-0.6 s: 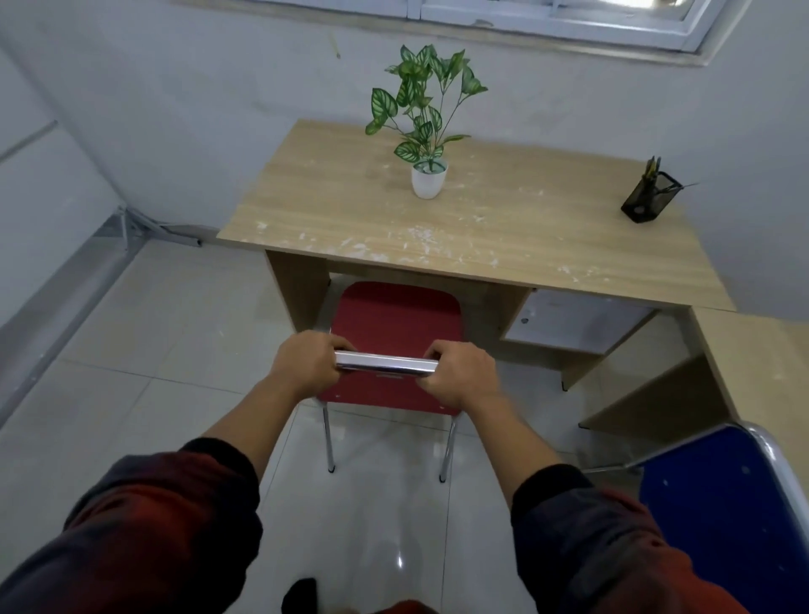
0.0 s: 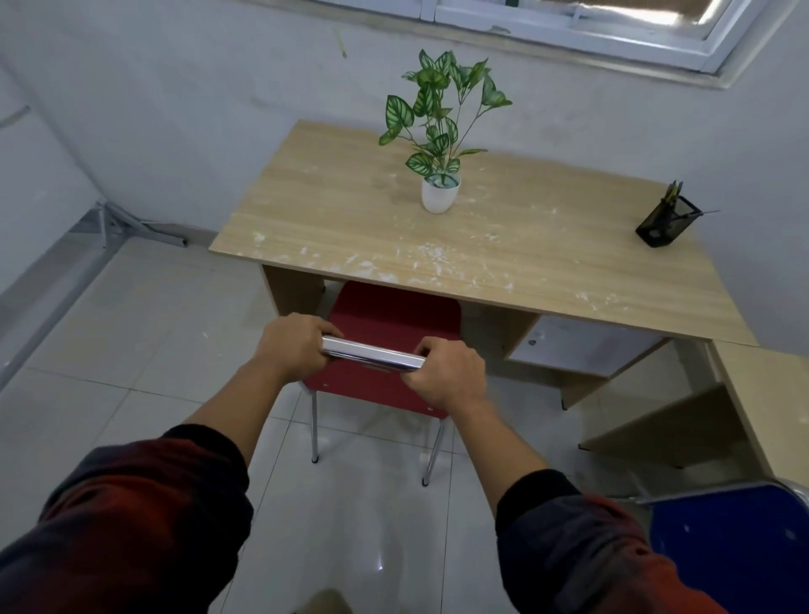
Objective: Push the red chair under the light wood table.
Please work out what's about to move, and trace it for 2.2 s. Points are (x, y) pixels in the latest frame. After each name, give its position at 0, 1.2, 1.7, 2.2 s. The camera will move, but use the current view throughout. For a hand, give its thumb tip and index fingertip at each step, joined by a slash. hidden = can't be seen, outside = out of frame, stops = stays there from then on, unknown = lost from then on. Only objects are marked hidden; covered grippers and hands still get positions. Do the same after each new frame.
red chair with chrome frame: (379, 361) (381, 304) (388, 302) (389, 300)
left hand: (331, 352)/(343, 336) (346, 298)/(356, 287) (349, 294)/(359, 285) (351, 293)/(358, 283)
right hand: (404, 370)/(415, 358) (409, 307)/(420, 304) (417, 304)/(426, 300) (419, 303)/(426, 298)

